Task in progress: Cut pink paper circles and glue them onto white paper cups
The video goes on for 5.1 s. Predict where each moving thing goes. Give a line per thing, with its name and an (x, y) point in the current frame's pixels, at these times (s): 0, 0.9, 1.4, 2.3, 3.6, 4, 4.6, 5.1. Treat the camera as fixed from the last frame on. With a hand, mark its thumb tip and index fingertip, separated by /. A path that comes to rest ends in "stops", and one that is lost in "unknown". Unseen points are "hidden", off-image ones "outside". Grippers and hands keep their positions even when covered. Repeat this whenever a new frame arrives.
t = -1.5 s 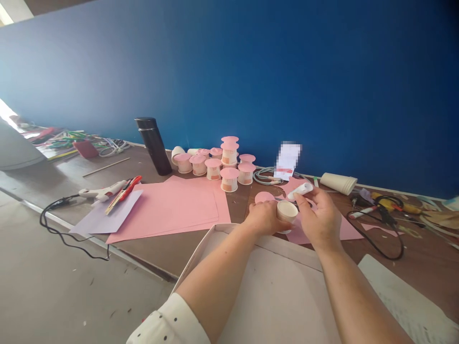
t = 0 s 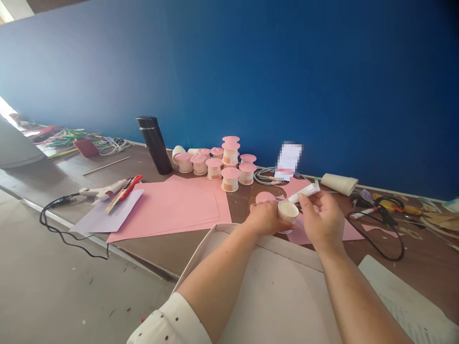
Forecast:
white glue tube: (304, 193) (295, 197) (299, 195) (293, 197) (304, 196) (318, 194) (318, 196) (304, 199)
right hand: (299, 195)/(303, 191) (291, 199)/(293, 194) (296, 197)/(298, 193) (288, 202)/(290, 197) (300, 198)/(301, 195) (313, 194)/(317, 190) (313, 195)/(315, 192) (299, 201)/(300, 199)

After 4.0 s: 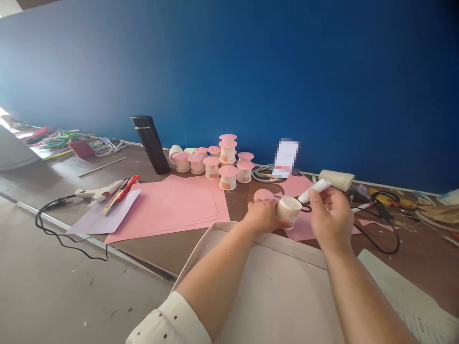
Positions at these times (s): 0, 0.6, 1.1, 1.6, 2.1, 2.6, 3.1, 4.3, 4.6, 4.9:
white glue tube: (314, 190) (314, 192) (300, 195) (296, 194) (300, 193) (294, 196) (295, 193) (311, 196) (311, 196) (317, 195)
right hand: (310, 190)/(313, 187) (309, 191)/(311, 189) (296, 198)/(296, 196) (293, 195)/(297, 192) (295, 194)/(301, 192) (289, 198)/(292, 195) (291, 197)/(295, 193) (308, 196)/(306, 192) (308, 198)/(308, 195) (312, 197)/(312, 191)

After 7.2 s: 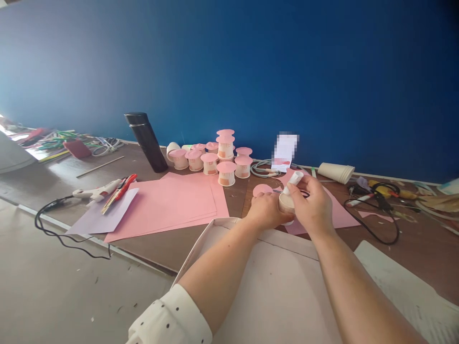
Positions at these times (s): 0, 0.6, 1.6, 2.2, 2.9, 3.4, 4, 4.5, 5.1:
white glue tube: (293, 182) (294, 187) (331, 185) (314, 198) (313, 206) (314, 205) (340, 184) (319, 191) (314, 191)
left hand: (295, 216)/(281, 203) (296, 216)/(281, 203) (300, 225)/(282, 194) (253, 185)/(253, 184) (260, 182)/(256, 188) (257, 188)/(253, 185) (273, 184)/(267, 187) (292, 177)/(288, 179) (297, 184)/(288, 186)
right hand: (290, 184)/(294, 179) (289, 189)/(294, 185) (327, 183)/(331, 182) (316, 191)/(311, 196) (309, 198)/(311, 204) (311, 197)/(316, 201) (338, 181)/(334, 176) (314, 188)/(315, 184) (309, 187)/(307, 186)

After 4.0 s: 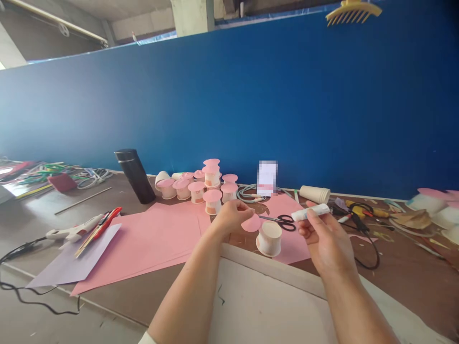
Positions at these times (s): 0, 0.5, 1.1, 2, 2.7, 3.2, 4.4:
white glue tube: (311, 211) (293, 219) (289, 220) (316, 230) hidden hidden hidden
pink paper circle: (251, 224) (251, 224) (251, 224) (252, 222) (250, 205) (275, 215) (274, 223)
left hand: (254, 213)/(250, 215) (267, 207)/(266, 208) (273, 214)/(267, 215) (244, 213)/(242, 209) (241, 201)/(242, 199) (262, 212)/(263, 208) (267, 218)/(261, 222)
right hand: (307, 209)/(306, 204) (288, 218)/(290, 212) (283, 217)/(284, 214) (320, 224)/(322, 226) (304, 214)/(303, 214) (290, 214)/(289, 227) (284, 219)/(289, 229)

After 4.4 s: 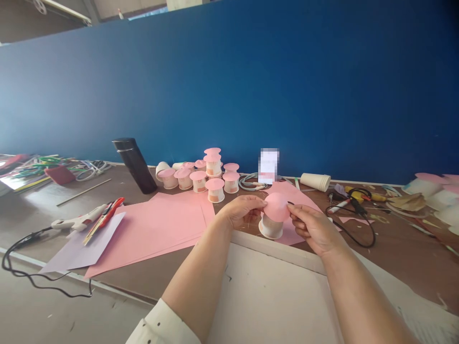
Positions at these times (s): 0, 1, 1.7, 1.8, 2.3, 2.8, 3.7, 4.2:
right hand: (287, 203)/(291, 213) (283, 207)/(292, 218) (282, 205)/(293, 218) (282, 207)/(294, 218) (280, 208)/(294, 219) (279, 209)/(292, 219) (280, 210)/(291, 218) (282, 200)/(291, 215)

